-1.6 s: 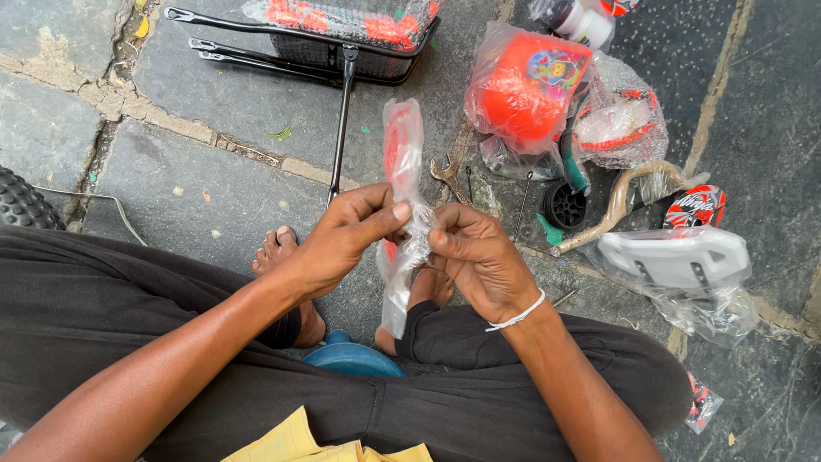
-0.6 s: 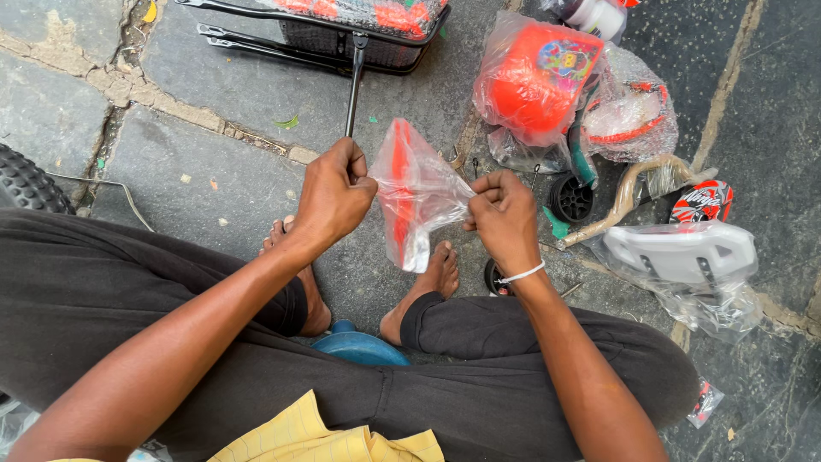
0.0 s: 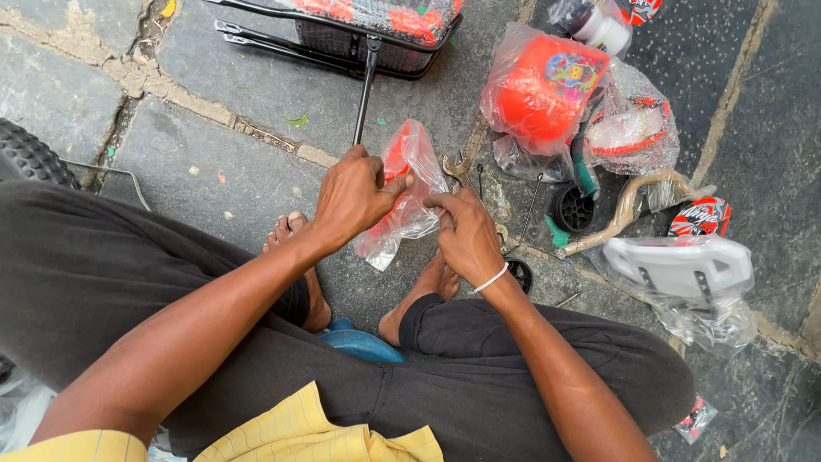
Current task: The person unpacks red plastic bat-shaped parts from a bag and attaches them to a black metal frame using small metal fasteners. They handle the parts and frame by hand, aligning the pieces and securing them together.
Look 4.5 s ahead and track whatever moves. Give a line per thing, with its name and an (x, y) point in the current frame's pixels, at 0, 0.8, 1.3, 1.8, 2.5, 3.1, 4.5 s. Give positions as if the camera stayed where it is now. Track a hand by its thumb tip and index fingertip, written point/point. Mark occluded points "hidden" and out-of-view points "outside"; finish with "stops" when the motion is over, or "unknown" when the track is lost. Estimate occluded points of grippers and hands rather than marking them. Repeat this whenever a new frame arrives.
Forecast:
large clear plastic bag: (404, 195) (416, 190) (417, 197) (383, 180) (371, 72) (385, 59) (326, 135)
red bat-shaped plastic guard: (395, 186) (408, 182) (427, 186) (407, 156) (532, 66) (580, 69) (610, 29)
red bat-shaped plastic guard: hidden hidden hidden (394, 183) (457, 49) (492, 55) (569, 41)
left hand: (402, 185)/(373, 188) (357, 219)/(391, 158) (409, 228)/(429, 156) (278, 69)/(321, 78) (300, 90)/(307, 70) (284, 58)/(311, 73) (197, 9)/(214, 40)
right hand: (444, 211)/(429, 201) (483, 208)/(480, 187) (415, 219)/(415, 223) (441, 214)/(441, 212) (541, 125)/(509, 115) (591, 145)/(558, 129) (575, 129)/(558, 124)

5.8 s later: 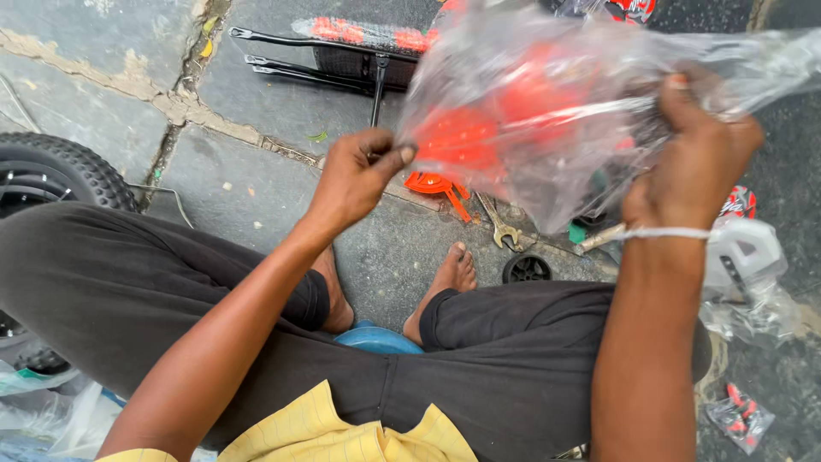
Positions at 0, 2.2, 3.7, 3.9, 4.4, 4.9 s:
large clear plastic bag: (558, 115) (366, 100) hidden hidden hidden hidden
small clear fastener packet: hidden (530, 230) (468, 157) (456, 147) (456, 166) (448, 167)
left hand: (410, 149)/(407, 149) (424, 57)/(432, 45) (458, 103)/(461, 110) (449, 96)/(455, 105) (446, 111)/(453, 121) (446, 112)/(451, 122)

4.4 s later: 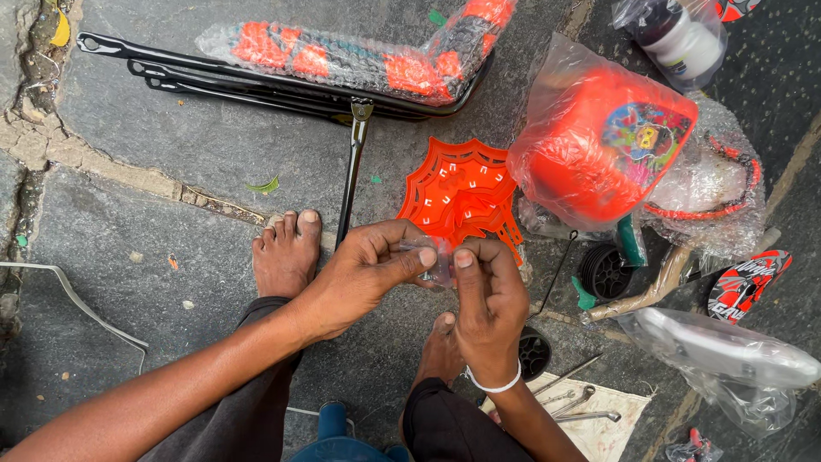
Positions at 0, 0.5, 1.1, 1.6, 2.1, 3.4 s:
small clear fastener packet: (434, 261) (423, 260) (431, 251) (423, 252) (410, 259) (398, 278)
left hand: (428, 255)/(438, 258) (428, 257)/(434, 259) (423, 246)/(428, 242) (434, 257)/(409, 262) (428, 267)/(408, 258) (418, 278)/(415, 275)
right hand: (461, 257)/(457, 257) (442, 269)/(447, 259) (472, 259)/(463, 252) (453, 241)/(432, 241) (441, 231)/(417, 235) (437, 244)/(413, 245)

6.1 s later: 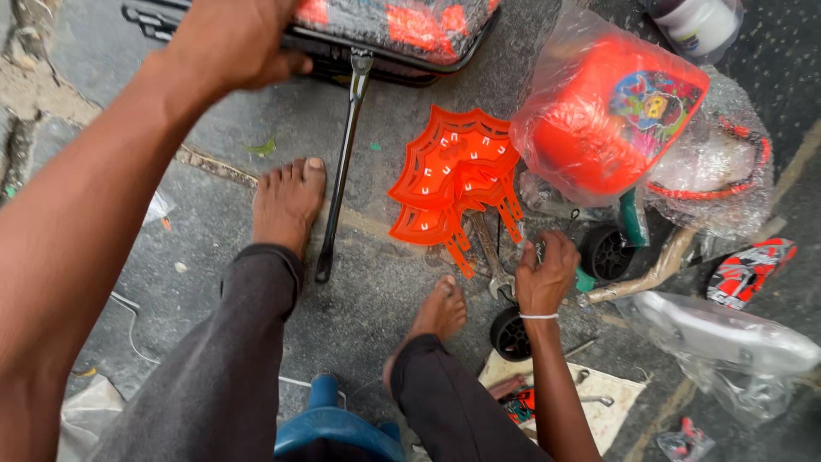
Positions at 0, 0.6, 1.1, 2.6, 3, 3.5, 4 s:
red bat-shaped plastic guard: (455, 154) (475, 152) (704, 131) outside (394, 24) (368, 39) (373, 43)
black metal frame with bubble-wrapped seat: (359, 32) (362, 83) (363, 56) (344, 57) (347, 68) (350, 79) (333, 71)
left hand: (300, 63)/(289, 6) (271, 92)/(305, 31) (305, 88)/(293, 2) (292, 49)/(280, 41) (290, 49)/(281, 24) (276, 51)/(273, 24) (260, 100)/(256, 86)
right hand: (530, 248)/(540, 236) (511, 196)/(524, 185) (616, 219)/(622, 208) (429, 79)/(428, 63) (416, 91)/(417, 81) (490, 73)/outside (399, 58)/(392, 32)

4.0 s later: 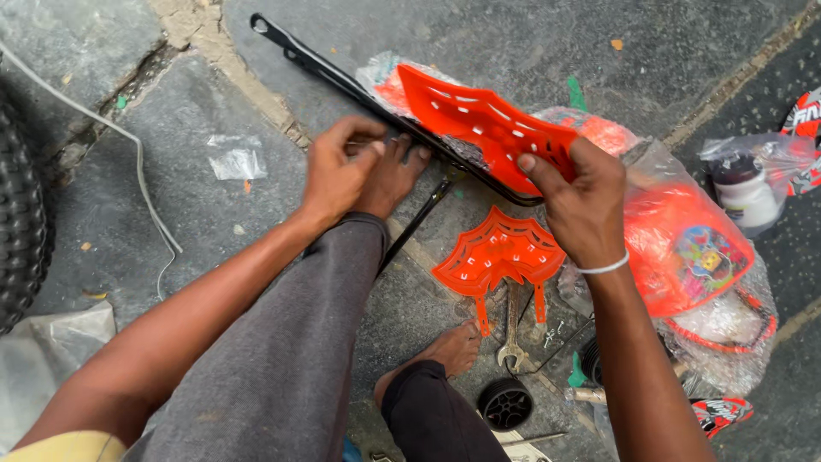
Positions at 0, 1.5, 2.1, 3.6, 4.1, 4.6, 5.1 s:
red bat-shaped plastic guard: (488, 128) (457, 234) (445, 242) (421, 247) (427, 248) (415, 258) (422, 258)
black metal frame with bubble-wrapped seat: (443, 135) (470, 139) (469, 151) (458, 148) (463, 152) (456, 159) (457, 162)
left hand: (380, 136)/(380, 124) (404, 164)/(411, 151) (409, 186)/(416, 171) (395, 165)/(406, 175) (400, 191)/(406, 180) stops
right hand: (524, 157)/(526, 136) (505, 248)/(497, 218) (465, 255)/(448, 235) (452, 268)/(440, 239) (445, 274)/(438, 243) (454, 278)/(442, 249) (446, 272)/(438, 245)

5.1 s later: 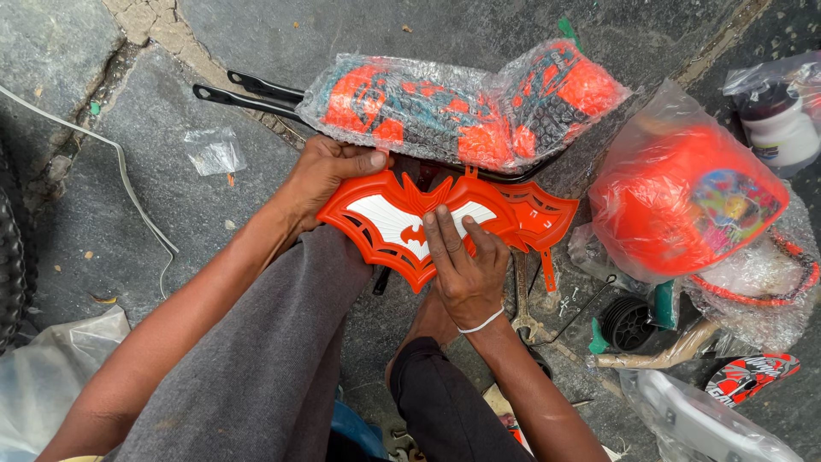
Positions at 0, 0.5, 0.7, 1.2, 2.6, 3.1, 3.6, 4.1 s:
red bat-shaped plastic guard: (417, 228) (405, 218) (409, 213) (409, 225) (409, 223) (423, 216) (430, 210) (429, 213)
black metal frame with bubble-wrapped seat: (439, 118) (414, 106) (424, 107) (425, 112) (430, 117) (434, 116) (440, 107) (442, 104)
left hand: (377, 156)/(384, 143) (368, 153)/(375, 131) (372, 146)/(381, 140) (367, 157)/(374, 140) (373, 157)/(377, 133) (368, 158)/(376, 140) (371, 153)/(383, 149) (387, 140)/(393, 122)
right hand: (444, 241)/(427, 216) (484, 301)/(494, 289) (547, 319)/(554, 318) (573, 295)/(576, 299) (339, 240)/(378, 168) (353, 230)/(383, 164) (355, 224)/(389, 159) (492, 283)/(505, 279)

